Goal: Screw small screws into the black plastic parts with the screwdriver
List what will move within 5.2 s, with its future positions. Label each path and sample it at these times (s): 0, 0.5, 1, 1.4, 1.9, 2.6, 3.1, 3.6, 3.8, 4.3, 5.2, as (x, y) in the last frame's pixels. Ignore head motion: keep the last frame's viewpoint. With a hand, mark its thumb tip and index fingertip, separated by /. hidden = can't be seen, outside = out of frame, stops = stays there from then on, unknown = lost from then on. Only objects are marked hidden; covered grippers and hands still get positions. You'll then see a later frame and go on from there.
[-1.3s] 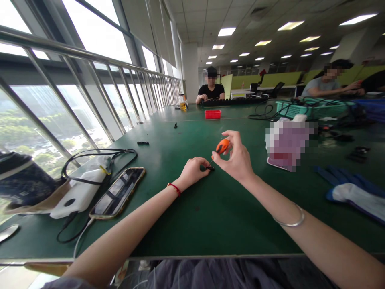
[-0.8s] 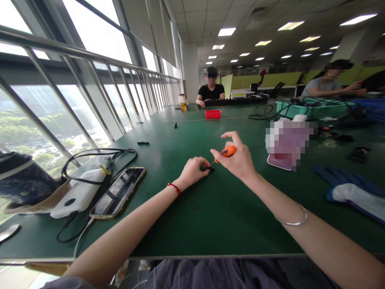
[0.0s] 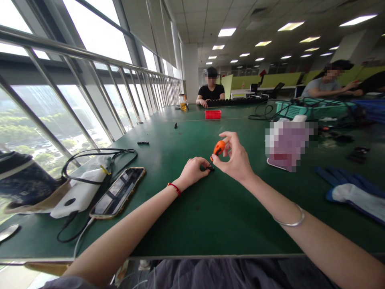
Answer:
orange and black screwdriver: (217, 151) (223, 153) (227, 154) (226, 150) (225, 148) (224, 150) (218, 164) stops
right hand: (212, 156)/(220, 138) (216, 152)/(220, 150) (222, 147)/(227, 154) (221, 149)/(225, 145) (220, 150)/(225, 140) (220, 156)/(218, 155) (215, 171)/(214, 167) stops

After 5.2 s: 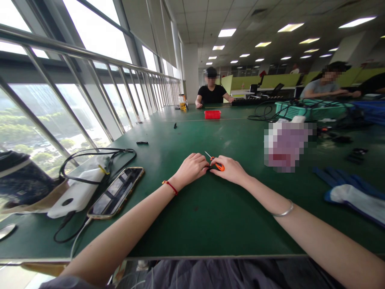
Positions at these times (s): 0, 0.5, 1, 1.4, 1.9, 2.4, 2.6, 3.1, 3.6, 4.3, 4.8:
orange and black screwdriver: (215, 163) (215, 160) (215, 163) (231, 149) (229, 152) (226, 155) (225, 157) (223, 161) (223, 160) (225, 153) (237, 153)
small black plastic part: (209, 167) (209, 166) (209, 168) (208, 168) (170, 149) (153, 157) (153, 157) (154, 157) (154, 157) (210, 172) (212, 174)
left hand: (208, 168)/(209, 168) (208, 168)/(208, 167) (209, 170)/(207, 169) (207, 173)/(206, 173) (172, 153)/(171, 153) (154, 153)/(151, 154) (152, 154)/(149, 154) (154, 156)/(151, 156) (155, 156)/(152, 156) (211, 173)/(211, 173) (213, 177)/(215, 175)
right hand: (212, 170)/(212, 167) (213, 167)/(212, 165) (213, 169)/(213, 168) (226, 154)/(226, 155) (226, 156)/(225, 158) (223, 159)/(223, 161) (222, 161)/(222, 163) (219, 165)/(220, 166) (219, 167)/(219, 164) (223, 157)/(224, 152) (233, 144)/(238, 152)

